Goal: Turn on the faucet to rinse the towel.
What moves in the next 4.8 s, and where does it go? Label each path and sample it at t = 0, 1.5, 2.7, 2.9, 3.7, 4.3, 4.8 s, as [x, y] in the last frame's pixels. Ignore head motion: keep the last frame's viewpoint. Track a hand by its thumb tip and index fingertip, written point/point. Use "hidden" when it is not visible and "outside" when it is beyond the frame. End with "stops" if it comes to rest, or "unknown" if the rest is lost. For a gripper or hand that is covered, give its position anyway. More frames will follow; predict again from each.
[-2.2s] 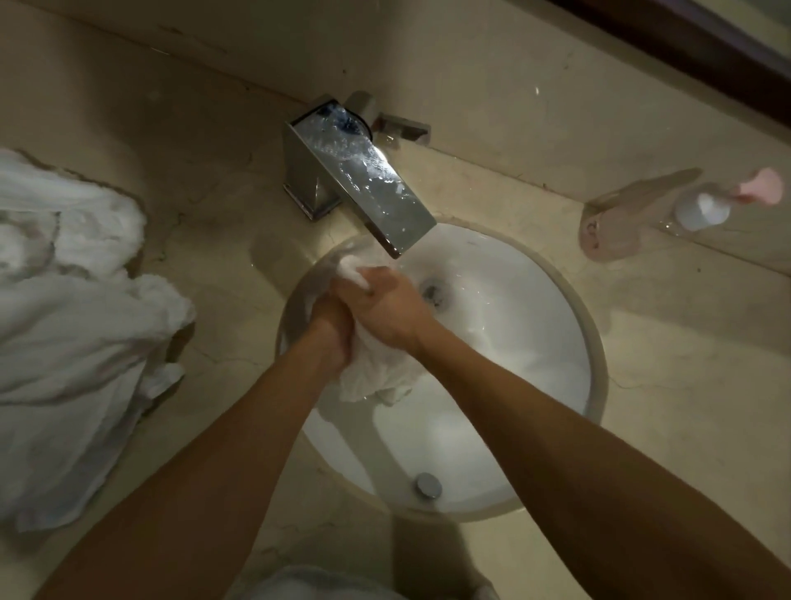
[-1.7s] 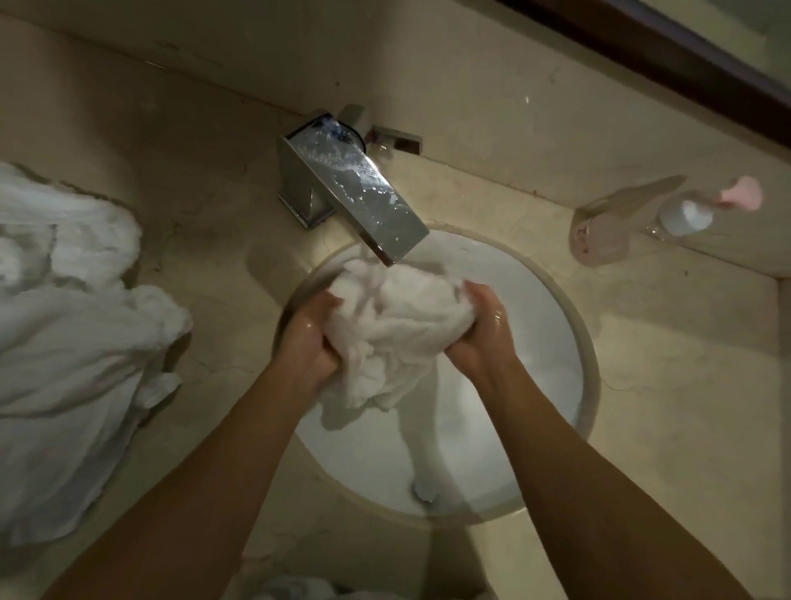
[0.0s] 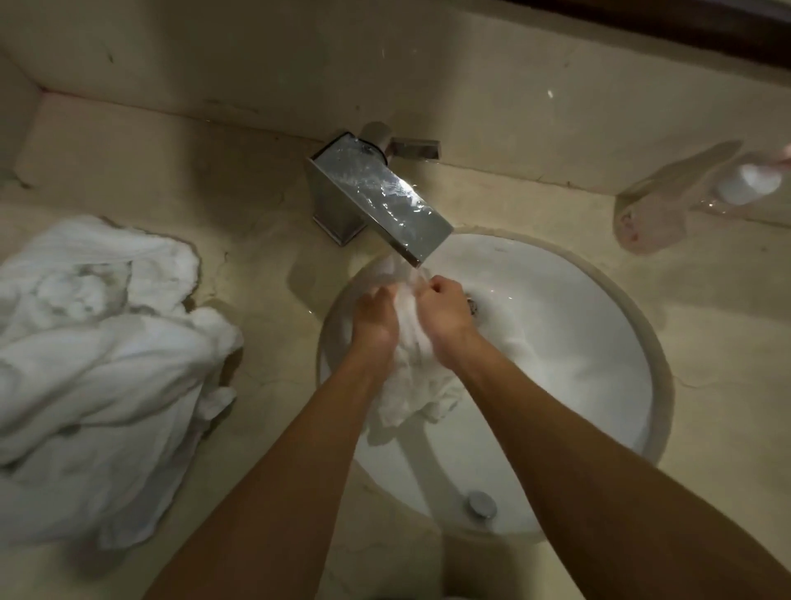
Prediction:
small wet white towel: [412, 361] [429, 369] [449, 393] [431, 395] [454, 358] [426, 395] [458, 397]
left hand: [385, 284]/[390, 288] [421, 282]/[425, 286] [364, 325]/[385, 334] [363, 324]/[359, 300] [367, 280]/[373, 273] [349, 376]/[345, 381] [365, 346]/[374, 349]
right hand: [413, 277]/[411, 299] [430, 253]/[431, 268] [508, 410]/[545, 443] [494, 457]/[513, 424] [588, 347]/[586, 352] [464, 438]/[466, 391] [545, 401]/[559, 406]

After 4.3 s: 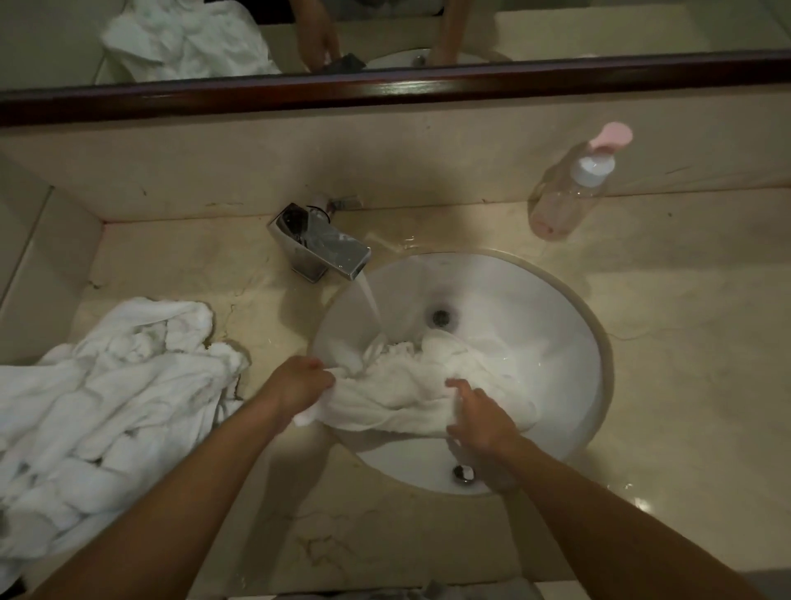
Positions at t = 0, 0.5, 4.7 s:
small wet white towel: [402, 388] [418, 379] [398, 373]
left hand: [330, 377]/[329, 383] [338, 351]/[346, 353] [363, 366]/[371, 360]
right hand: [446, 424]/[444, 384] [493, 371]/[502, 372] [428, 350]/[403, 354]

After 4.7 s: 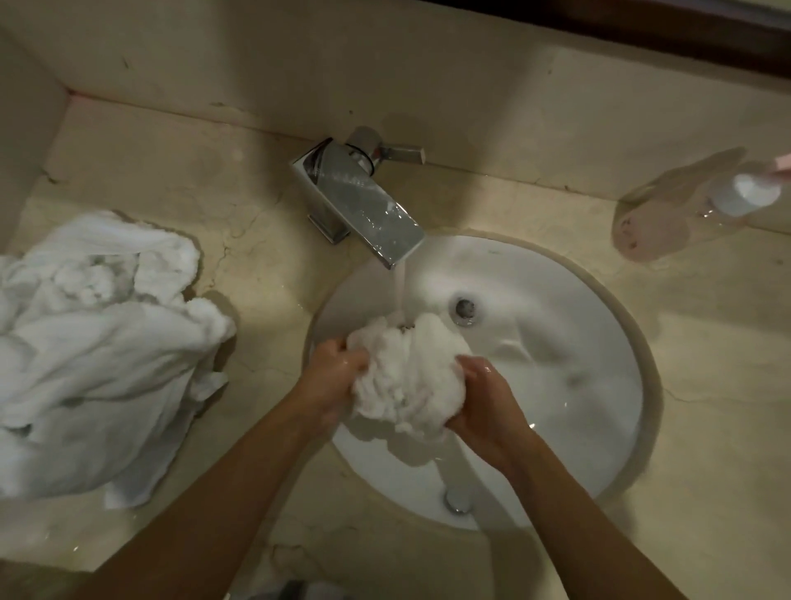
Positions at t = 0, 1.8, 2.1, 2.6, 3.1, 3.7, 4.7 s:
small wet white towel: [410, 375] [417, 360] [417, 356] [401, 334] [410, 353] [417, 365] [401, 349]
left hand: [371, 356]/[380, 346] [400, 289]/[406, 307] [370, 362]/[379, 342] [368, 251]/[390, 277] [384, 290]/[400, 299] [396, 287]/[410, 306] [390, 306]/[402, 326]
right hand: [454, 360]/[424, 359] [404, 282]/[397, 296] [442, 346]/[419, 340] [419, 265]/[394, 292] [410, 265]/[407, 280] [408, 265]/[396, 287] [398, 296]/[395, 302]

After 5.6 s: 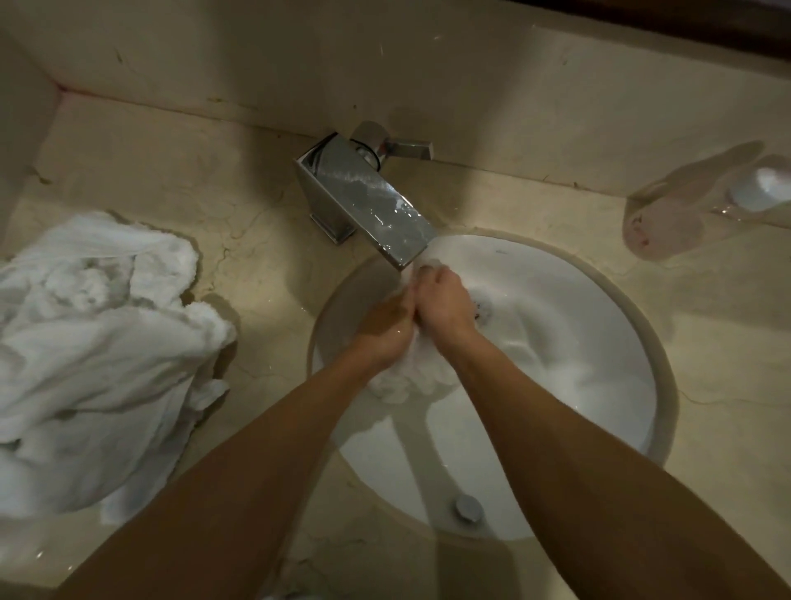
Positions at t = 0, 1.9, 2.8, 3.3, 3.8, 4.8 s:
small wet white towel: [418, 369] [424, 338] [400, 345] [403, 329] [417, 365] [408, 352]
left hand: [399, 287]/[414, 306] [413, 297]/[424, 293] [385, 294]/[400, 301] [374, 280]/[386, 287] [407, 286]/[419, 301] [375, 307]/[401, 316]
right hand: [425, 268]/[419, 280] [426, 286]/[406, 301] [384, 301]/[386, 320] [375, 302]/[381, 314] [417, 262]/[407, 277] [440, 314]/[407, 314]

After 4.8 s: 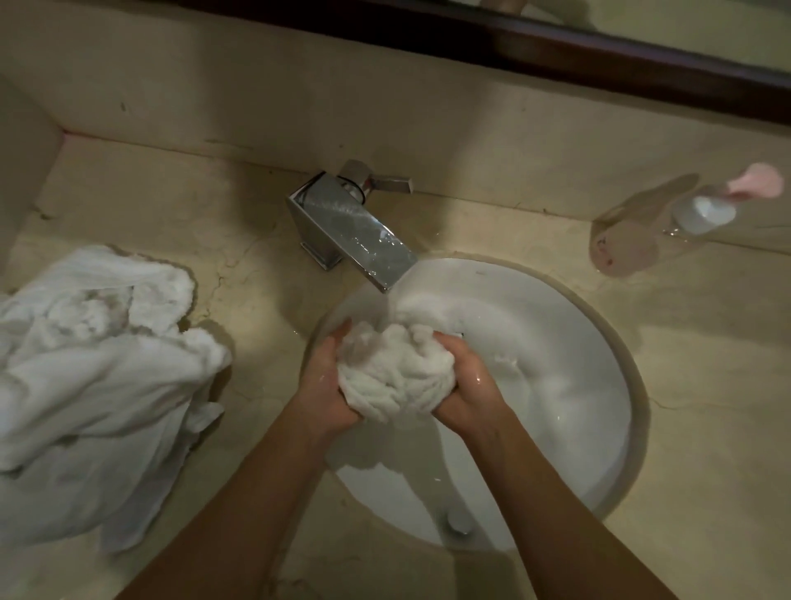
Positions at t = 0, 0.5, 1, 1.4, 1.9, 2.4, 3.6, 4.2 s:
small wet white towel: [395, 370] [388, 381] [400, 369] [403, 378] [390, 391] [392, 396] [390, 370] [395, 380]
left hand: [364, 328]/[388, 335] [374, 306]/[392, 314] [386, 329]/[393, 337] [380, 335]/[407, 351] [381, 303]/[398, 312] [380, 324]/[385, 346] [376, 331]/[383, 337] [389, 344]/[400, 359]
right hand: [424, 332]/[394, 334] [372, 309]/[369, 336] [409, 325]/[404, 331] [436, 336]/[410, 338] [395, 305]/[382, 321] [408, 322]/[402, 331] [405, 312]/[397, 322] [409, 333]/[396, 341]

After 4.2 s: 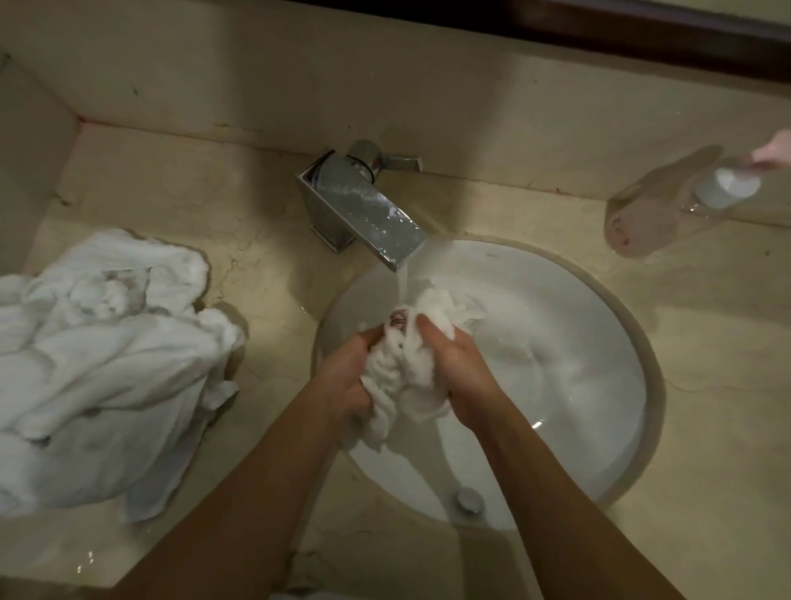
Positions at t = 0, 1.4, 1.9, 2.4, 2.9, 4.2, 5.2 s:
small wet white towel: [405, 361] [418, 349] [429, 351] [415, 357] [417, 377] [427, 375] [525, 329]
left hand: [399, 325]/[410, 340] [372, 301]/[376, 293] [403, 283]/[406, 295] [398, 269]/[403, 278] [442, 274]/[416, 258] [421, 291]/[427, 292] [461, 357]/[463, 342]
right hand: [419, 314]/[406, 323] [466, 285]/[457, 279] [477, 318]/[465, 310] [422, 301]/[411, 275] [400, 275]/[385, 277] [400, 350]/[394, 314] [636, 251]/[641, 264]

